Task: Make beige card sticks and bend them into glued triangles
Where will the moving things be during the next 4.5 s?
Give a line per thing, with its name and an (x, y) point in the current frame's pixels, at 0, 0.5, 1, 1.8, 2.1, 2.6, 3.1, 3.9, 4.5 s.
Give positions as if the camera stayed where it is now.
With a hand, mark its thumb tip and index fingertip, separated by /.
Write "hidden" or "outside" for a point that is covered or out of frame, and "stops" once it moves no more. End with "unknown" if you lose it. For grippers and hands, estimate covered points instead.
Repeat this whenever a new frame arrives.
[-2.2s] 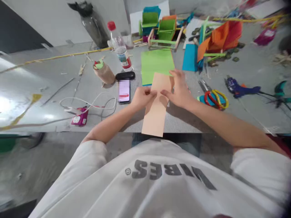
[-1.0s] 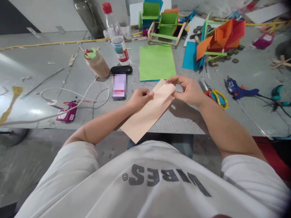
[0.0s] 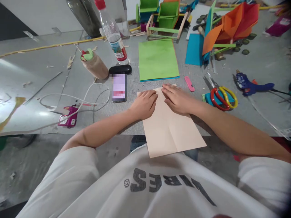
beige card strip: (158, 125) (157, 123) (157, 123) (154, 120) (153, 120) (153, 121) (153, 120) (153, 114) (153, 111)
left hand: (155, 102)/(158, 97) (157, 107)/(157, 90) (158, 107)/(159, 89) (158, 105)/(162, 89) (158, 106)/(160, 90) (159, 106)/(160, 91) (159, 106)/(159, 90) (159, 100)/(161, 90) (163, 111)/(162, 91)
right hand: (165, 99)/(160, 89) (162, 101)/(156, 87) (161, 103)/(155, 85) (164, 103)/(158, 87) (165, 102)/(160, 85) stops

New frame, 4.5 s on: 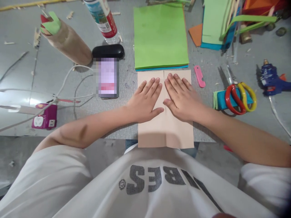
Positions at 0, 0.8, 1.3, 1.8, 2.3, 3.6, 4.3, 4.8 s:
beige card strip: (151, 110) (150, 104) (151, 105) (150, 105) (151, 103) (151, 112) (151, 116) (141, 122)
beige card strip: (179, 109) (178, 104) (179, 104) (179, 105) (177, 101) (180, 108) (183, 110) (183, 110)
left hand: (163, 110)/(163, 85) (161, 107)/(163, 88) (164, 118)/(162, 91) (164, 117)/(161, 90) (163, 126)/(165, 99) (164, 133)/(164, 106) (161, 130)/(162, 106) (158, 90)/(155, 85)
right hand: (166, 101)/(164, 76) (166, 106)/(164, 82) (166, 108)/(165, 83) (168, 108)/(167, 82) (165, 116)/(167, 89) (169, 122)/(166, 102) (169, 119)/(168, 100) (169, 121)/(168, 103)

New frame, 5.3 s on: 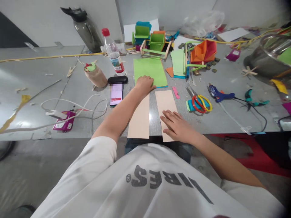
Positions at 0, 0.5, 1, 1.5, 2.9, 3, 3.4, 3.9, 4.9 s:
beige card strip: (140, 116) (140, 116) (140, 116) (146, 96) (164, 142) (164, 141) (159, 131) (157, 129) (155, 117)
beige card strip: (168, 114) (165, 111) (160, 86) (158, 89) (162, 96) stops
stack of green and blue card sheets: (150, 72) (147, 69) (145, 68) (147, 70) (147, 76) stops
left hand: (154, 87)/(150, 83) (145, 79)/(147, 77) (141, 77)/(143, 72) (147, 82)/(149, 82) (142, 127)/(145, 117) (141, 126)/(143, 115) (138, 122)/(138, 117) (132, 121)/(134, 116) (131, 120)/(128, 115)
right hand: (163, 128)/(159, 117) (161, 124)/(158, 113) (157, 100)/(152, 93) (153, 97)/(150, 89) (180, 132)/(177, 134) (184, 130)/(179, 132) (176, 135)/(173, 130) (170, 133)/(168, 129) (166, 133)/(164, 128)

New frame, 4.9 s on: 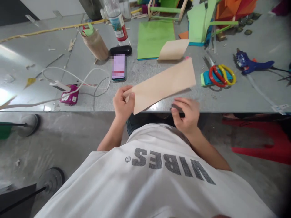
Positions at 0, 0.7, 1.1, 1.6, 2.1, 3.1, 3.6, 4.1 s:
beige card strip: (161, 85) (158, 97) (159, 98) (159, 101) (161, 99) stops
left hand: (134, 93)/(131, 89) (160, 128)/(161, 131) (168, 136)/(161, 124) (143, 111)/(142, 110) (147, 109)/(146, 112) (141, 107)/(137, 110) (135, 107)/(130, 110) (134, 107)/(130, 110)
right hand: (174, 108)/(172, 103) (162, 110)/(154, 109) (162, 111)/(152, 104) (177, 112)/(174, 111) (168, 111)/(168, 113) (172, 106)/(172, 109) (177, 106)/(179, 109) (185, 105)/(186, 109)

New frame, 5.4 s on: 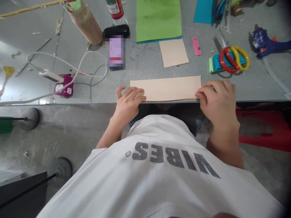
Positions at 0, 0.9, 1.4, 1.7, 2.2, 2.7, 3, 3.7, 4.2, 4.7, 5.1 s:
beige card strip: (165, 88) (169, 88) (170, 89) (170, 88) (170, 85) (169, 85) (169, 85) (172, 84) (171, 84) (171, 86) (171, 90)
left hand: (135, 102)/(144, 102) (149, 100)/(150, 102) (146, 100)/(144, 102) (142, 98)/(141, 99) (142, 95)/(143, 93) (142, 95)/(143, 93) (141, 96)/(143, 92) (156, 108)/(160, 95) (156, 107)/(161, 95) (150, 102)/(151, 99) (146, 101)/(145, 104)
right hand: (200, 93)/(198, 96) (164, 97)/(162, 101) (165, 97)/(164, 100) (167, 95)/(167, 99) (150, 112)/(141, 104) (156, 112)/(149, 99) (173, 109)/(170, 92) (179, 109)/(188, 86) (169, 110)/(172, 93) (191, 102)/(190, 97) (194, 100)/(193, 103)

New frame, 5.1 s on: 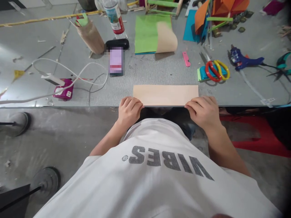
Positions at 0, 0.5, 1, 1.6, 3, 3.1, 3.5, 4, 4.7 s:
beige card strip: (165, 96) (165, 96) (165, 94) (167, 95) (170, 95) stops
left hand: (142, 105)/(142, 108) (141, 104)/(140, 108) (138, 101)/(137, 103) (138, 101)/(137, 104) (140, 101)/(138, 103) (140, 101)/(138, 103) (140, 101)/(138, 103) (140, 101)/(144, 104) (150, 113)/(153, 102)
right hand: (186, 105)/(186, 107) (188, 104)/(186, 108) (189, 102)/(187, 105) (157, 103)/(154, 107) (187, 100)/(186, 103) (189, 100)/(189, 104) (202, 101)/(201, 103) (203, 102)/(204, 104) (161, 112)/(156, 104)

